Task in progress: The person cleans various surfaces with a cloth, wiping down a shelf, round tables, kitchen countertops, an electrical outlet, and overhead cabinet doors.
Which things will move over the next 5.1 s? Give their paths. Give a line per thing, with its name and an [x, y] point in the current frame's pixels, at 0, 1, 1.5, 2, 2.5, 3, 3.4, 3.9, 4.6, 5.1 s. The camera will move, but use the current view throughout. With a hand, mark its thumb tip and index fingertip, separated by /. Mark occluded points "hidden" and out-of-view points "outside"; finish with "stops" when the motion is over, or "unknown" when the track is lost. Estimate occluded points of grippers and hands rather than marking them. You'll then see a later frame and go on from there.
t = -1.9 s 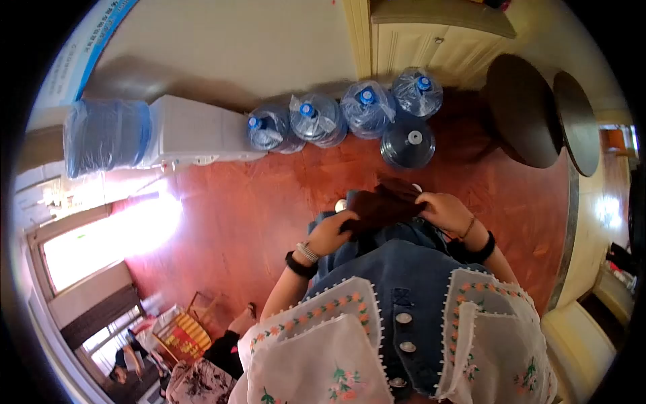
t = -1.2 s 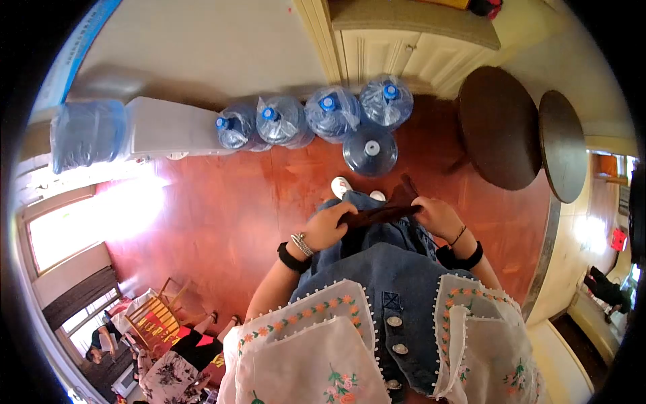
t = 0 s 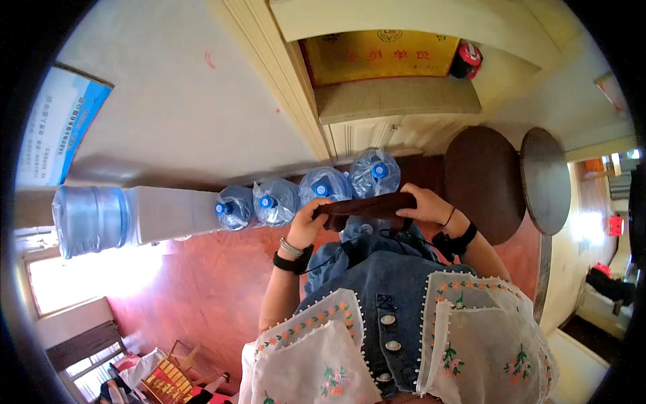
dark brown cloth: [365, 207] [386, 113] [384, 100] [381, 101] [372, 104] [348, 102] [348, 99] [388, 94] [384, 90] [341, 107]
left hand: [326, 215]/[332, 203] [345, 141]/[347, 138] [339, 112]/[332, 97] [371, 109]/[362, 93] [393, 122]/[383, 105] [350, 134]/[336, 120] [351, 112]/[340, 99] [404, 106]/[390, 93] [383, 106]/[373, 92] [337, 118]/[328, 103]
right hand: [403, 213]/[403, 198] [442, 131]/[439, 124] [423, 95]/[422, 75] [417, 99]/[422, 86] [413, 98]/[416, 95] [366, 106]/[366, 99] [358, 114]/[349, 98] [405, 109]/[398, 92] [389, 109]/[380, 90] [346, 112]/[336, 99]

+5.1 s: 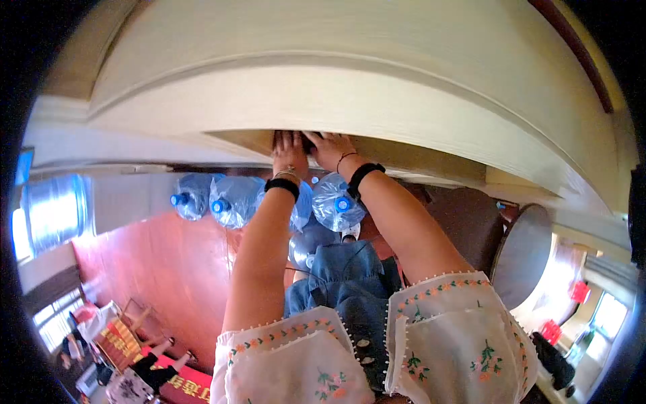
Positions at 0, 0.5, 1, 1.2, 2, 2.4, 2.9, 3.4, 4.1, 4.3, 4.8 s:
dark brown cloth: [306, 141] hidden hidden hidden [395, 147] [310, 144] [296, 159] [353, 161] [302, 156] [344, 157] [459, 179]
left hand: [298, 154]/[292, 131] [378, 164]/[373, 142] [452, 173]/[454, 157] [456, 171]/[455, 161] [383, 175]/[389, 157] [295, 165]/[296, 156] [307, 170]/[295, 159] [361, 191]/[344, 167] [323, 180]/[300, 162] [357, 190]/[344, 166] [457, 209]/[451, 183]
right hand: [309, 152]/[300, 131] [386, 153]/[385, 140] [459, 159]/[465, 148] [461, 157]/[466, 148] [389, 176]/[396, 151] [308, 167]/[305, 152] [314, 175]/[303, 162] [368, 180]/[357, 165] [322, 174]/[313, 163] [368, 178]/[358, 165] [458, 197]/[462, 181]

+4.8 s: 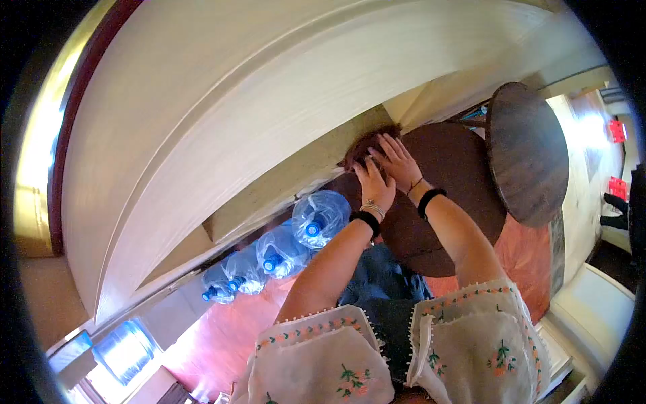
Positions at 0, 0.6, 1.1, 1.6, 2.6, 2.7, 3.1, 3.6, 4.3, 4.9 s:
dark brown cloth: [367, 146] [385, 137] [338, 163] [258, 217] [94, 326] [93, 322] [93, 320] [95, 303] [183, 134] [111, 268]
left hand: [388, 177]/[363, 156] [399, 166]/[388, 142] [355, 190]/[340, 166] [267, 237]/[258, 223] [113, 326]/[86, 328] [115, 320]/[83, 326] [114, 317]/[81, 317] [121, 297]/[75, 297] [230, 196]/[82, 125] [140, 278]/[77, 266]
right hand: [382, 164]/[370, 147] [373, 155]/[385, 136] [324, 187]/[332, 167] [271, 233]/[259, 214] [115, 325]/[91, 333] [114, 323]/[89, 328] [110, 317]/[89, 328] [120, 305]/[90, 315] [288, 134]/[179, 82] [147, 268]/[89, 263]

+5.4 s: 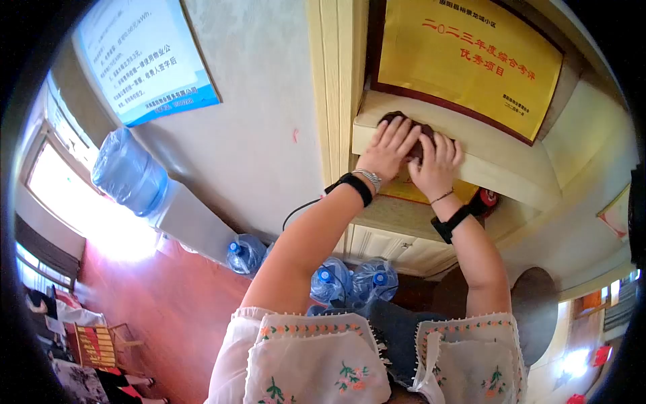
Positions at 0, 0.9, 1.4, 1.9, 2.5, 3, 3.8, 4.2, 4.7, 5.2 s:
dark brown cloth: [412, 136] [402, 133] [416, 154] [505, 178] [545, 195] [507, 181] [466, 158] [503, 180] [540, 197] [488, 167]
left hand: [403, 155]/[410, 125] [390, 158]/[390, 131] [399, 171]/[407, 153] [493, 194]/[507, 178] [534, 208]/[551, 199] [486, 196]/[505, 183] [455, 182]/[454, 159] [492, 197]/[505, 181] [525, 211]/[542, 200] [460, 181]/[482, 166]
right hand: [415, 156]/[417, 134] [399, 157]/[397, 139] [435, 180]/[427, 165] [512, 199]/[509, 185] [537, 209]/[544, 198] [495, 199]/[505, 184] [481, 187]/[480, 170] [515, 203]/[513, 192] [533, 211]/[540, 200] [476, 186]/[485, 166]

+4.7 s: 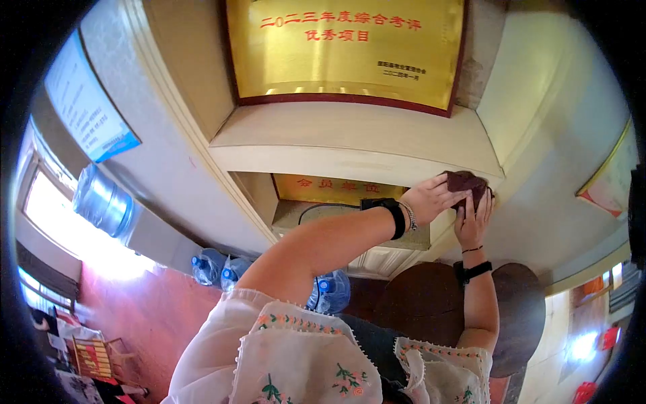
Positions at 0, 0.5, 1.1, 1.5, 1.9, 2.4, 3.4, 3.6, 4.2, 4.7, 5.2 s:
dark brown cloth: [467, 187] [362, 158] [232, 142] [239, 141] [275, 139] [381, 152] [468, 167] [450, 163] [311, 152] [247, 152] [248, 147]
left hand: [445, 208]/[468, 191] [333, 180]/[353, 158] [236, 160]/[228, 127] [240, 156]/[231, 129] [276, 156]/[275, 129] [375, 167]/[391, 143] [455, 193]/[478, 175] [432, 190]/[457, 171] [301, 169]/[313, 148] [240, 162]/[241, 140] [247, 165]/[242, 142]
right hand: [461, 207]/[469, 191] [352, 183]/[354, 157] [236, 158]/[230, 140] [241, 158]/[234, 142] [287, 162]/[279, 145] [392, 175]/[387, 157] [465, 189]/[473, 172] [448, 186]/[454, 168] [328, 171]/[315, 151] [259, 164]/[243, 149] [263, 167]/[249, 153]

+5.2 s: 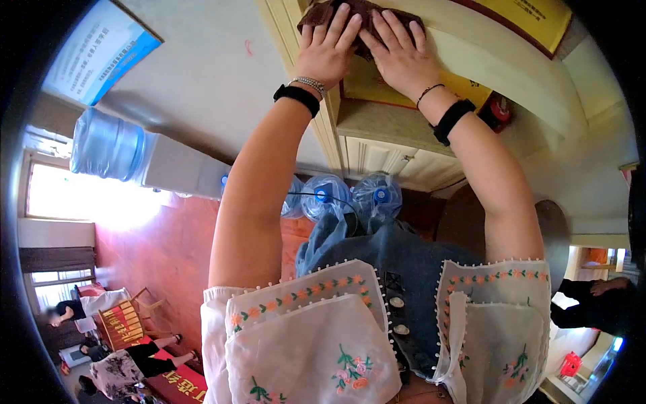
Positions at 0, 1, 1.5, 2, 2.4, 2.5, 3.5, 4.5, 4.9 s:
dark brown cloth: [358, 25] [469, 68] [543, 88] [520, 68] [502, 59] [502, 56] [428, 204] [487, 280] [475, 266]
left hand: [351, 48]/[352, 17] [470, 90]/[491, 74] [546, 114]/[565, 92] [535, 88]/[534, 53] [516, 79]/[520, 49] [515, 76]/[520, 48] [431, 225]/[439, 209] [472, 290]/[487, 277] [462, 289]/[465, 274]
right hand: [377, 52]/[359, 32] [504, 106]/[496, 85] [556, 123]/[560, 100] [541, 99]/[544, 68] [522, 87]/[528, 61] [522, 86]/[528, 60] [446, 239]/[447, 225] [487, 303]/[498, 284] [493, 303]/[496, 288]

